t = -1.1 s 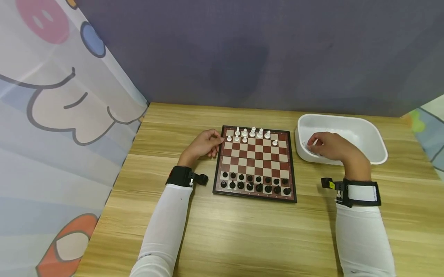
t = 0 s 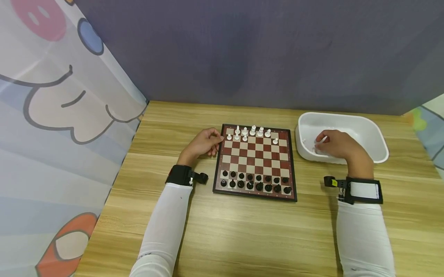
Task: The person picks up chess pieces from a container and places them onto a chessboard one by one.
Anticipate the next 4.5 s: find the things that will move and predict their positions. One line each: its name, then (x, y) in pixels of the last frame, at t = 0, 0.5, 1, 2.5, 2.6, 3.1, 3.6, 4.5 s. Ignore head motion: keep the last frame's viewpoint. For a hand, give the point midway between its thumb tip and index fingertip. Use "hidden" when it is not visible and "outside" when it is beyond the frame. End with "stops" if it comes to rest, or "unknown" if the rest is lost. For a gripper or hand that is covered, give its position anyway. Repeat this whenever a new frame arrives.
white chess rook: hidden (323, 144) (321, 143) (316, 128) (314, 128) (295, 131) (286, 132) (255, 122)
right hand: (320, 145) (326, 149) (328, 142) (322, 126) (321, 125) (302, 127) (292, 128) (259, 119)

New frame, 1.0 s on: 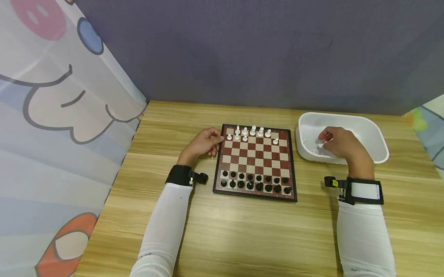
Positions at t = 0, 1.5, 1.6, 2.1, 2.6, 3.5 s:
white chess rook: (321, 143) (316, 128) (314, 128) (295, 131) (286, 132) (255, 123)
right hand: (328, 142) (322, 126) (321, 126) (302, 127) (292, 128) (259, 119)

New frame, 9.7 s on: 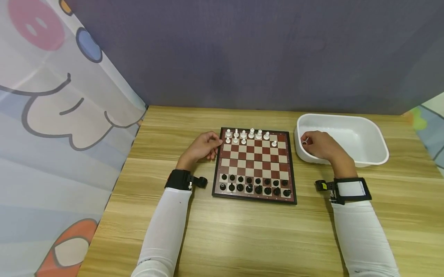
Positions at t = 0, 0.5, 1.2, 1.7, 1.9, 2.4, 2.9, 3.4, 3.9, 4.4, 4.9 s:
white chess pawn: (305, 142) (305, 140) (305, 137) (305, 136) (305, 136) (308, 132) (308, 128) (303, 128) (294, 129) (284, 142) (283, 144)
right hand: (306, 143) (306, 140) (306, 137) (307, 137) (307, 137) (310, 132) (313, 127) (310, 124) (301, 126) (288, 140) (286, 142)

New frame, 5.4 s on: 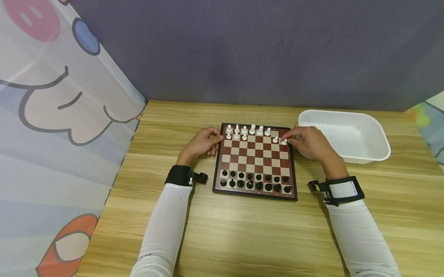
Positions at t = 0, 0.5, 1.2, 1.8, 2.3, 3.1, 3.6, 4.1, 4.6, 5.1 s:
right hand: (287, 139) (287, 140) (288, 139) (310, 131) (307, 138) (309, 142) (309, 140) (308, 135) (308, 133) (310, 128)

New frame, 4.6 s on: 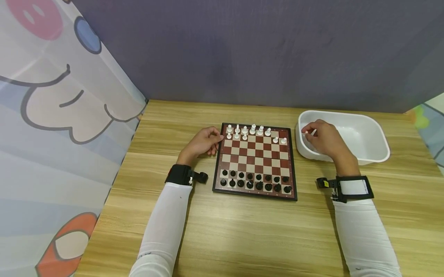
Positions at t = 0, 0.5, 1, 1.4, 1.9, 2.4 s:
white chess pawn: (309, 132) (309, 129) (302, 125) (290, 126) (280, 129) (269, 132)
right hand: (308, 133) (310, 128) (310, 122) (296, 124) (285, 127) (274, 130)

